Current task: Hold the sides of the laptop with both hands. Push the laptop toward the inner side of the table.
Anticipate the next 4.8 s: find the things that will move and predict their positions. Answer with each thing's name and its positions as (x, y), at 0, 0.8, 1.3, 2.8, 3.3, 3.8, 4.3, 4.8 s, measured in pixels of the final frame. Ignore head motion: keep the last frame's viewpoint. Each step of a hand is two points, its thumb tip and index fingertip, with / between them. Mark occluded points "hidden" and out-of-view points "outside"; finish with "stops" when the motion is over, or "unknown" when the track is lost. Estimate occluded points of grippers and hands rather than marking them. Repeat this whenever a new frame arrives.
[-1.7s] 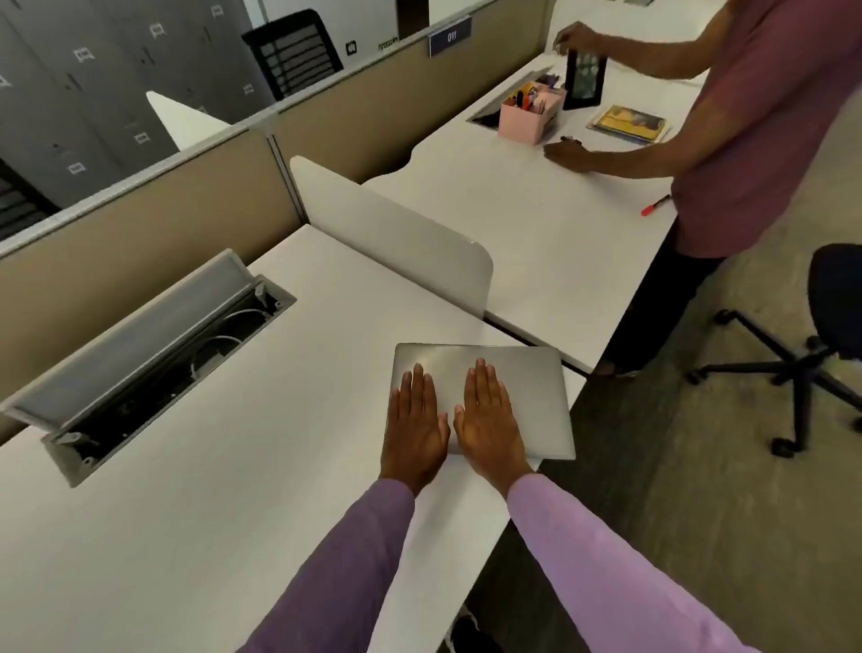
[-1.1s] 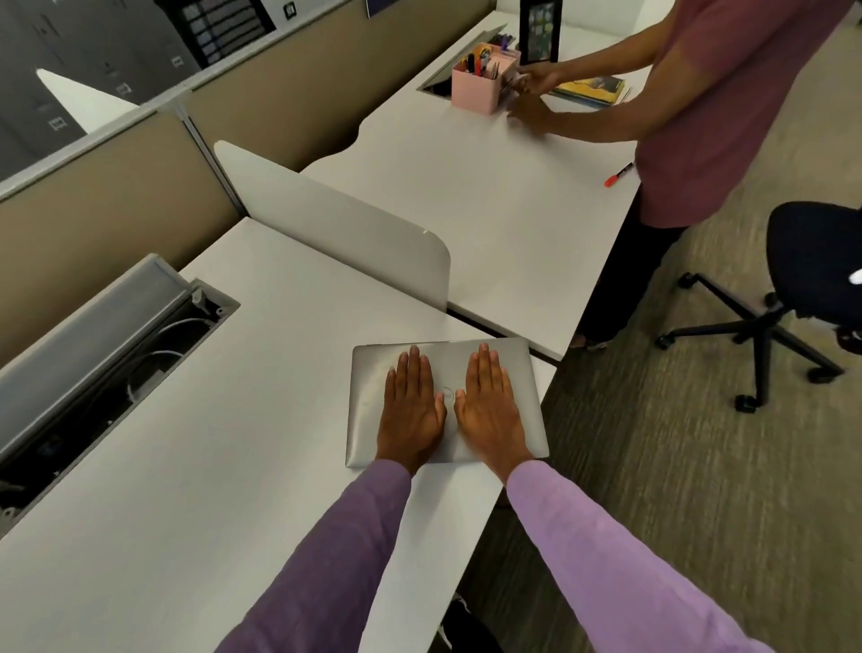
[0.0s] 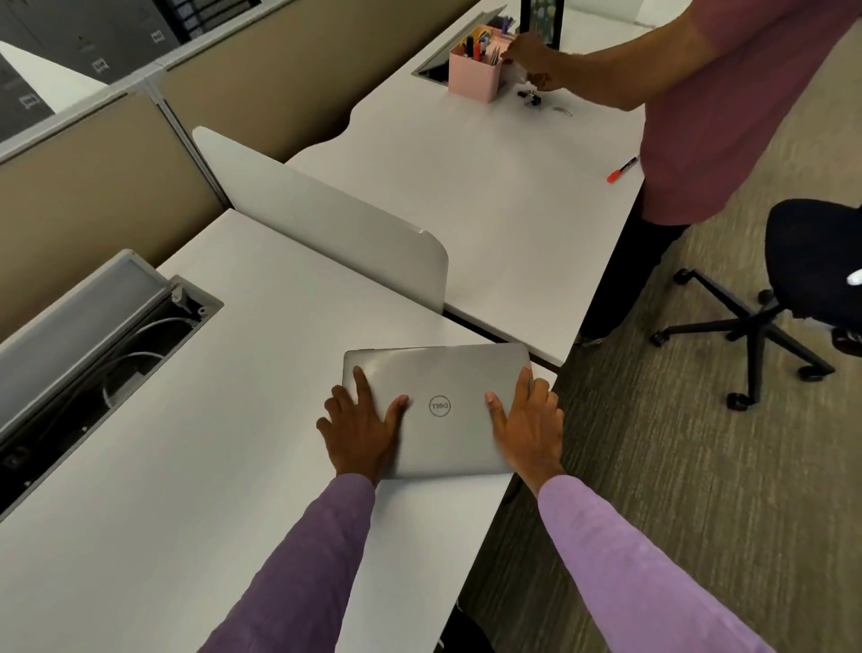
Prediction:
silver Dell laptop: (439, 408) (441, 414) (435, 417) (231, 497) (158, 546) (101, 597) (71, 642) outside
left hand: (401, 399)/(353, 376) (399, 391)/(350, 372) (391, 396)/(341, 374) (161, 500)/(95, 500) (74, 564)/outside (7, 629)/outside outside outside
right hand: (492, 393)/(532, 372) (494, 396)/(530, 376) (490, 394)/(526, 373) (291, 442)/(323, 403) (218, 477)/(253, 433) (169, 518)/(203, 470) (140, 554)/(177, 499) (140, 576)/(176, 522)

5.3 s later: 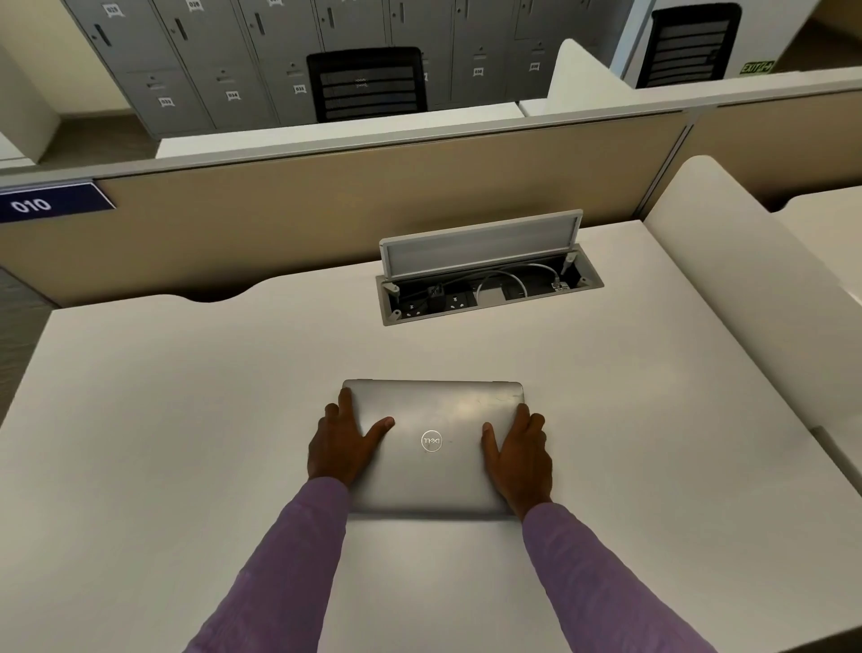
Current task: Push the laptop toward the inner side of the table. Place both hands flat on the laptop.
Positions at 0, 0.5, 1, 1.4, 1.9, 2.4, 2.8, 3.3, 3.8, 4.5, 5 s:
silver Dell laptop: (431, 443) (431, 445) (430, 445) (431, 446) (431, 447) (431, 446) (432, 442) (423, 443) (410, 447) stops
left hand: (391, 418)/(346, 394) (390, 420)/(344, 397) (388, 424)/(345, 403) (392, 433)/(349, 397) (391, 429)/(350, 401) (409, 429)/(352, 405) (408, 424)/(348, 395) (397, 429)/(337, 404) (379, 434)/(316, 409) (373, 438)/(312, 413) (368, 442)/(311, 417)
right hand: (490, 428)/(522, 413) (488, 429)/(520, 414) (486, 430)/(520, 413) (481, 431)/(520, 396) (486, 433)/(519, 407) (480, 428)/(517, 407) (483, 425)/(517, 405) (472, 420)/(503, 396) (457, 419)/(486, 394) stops

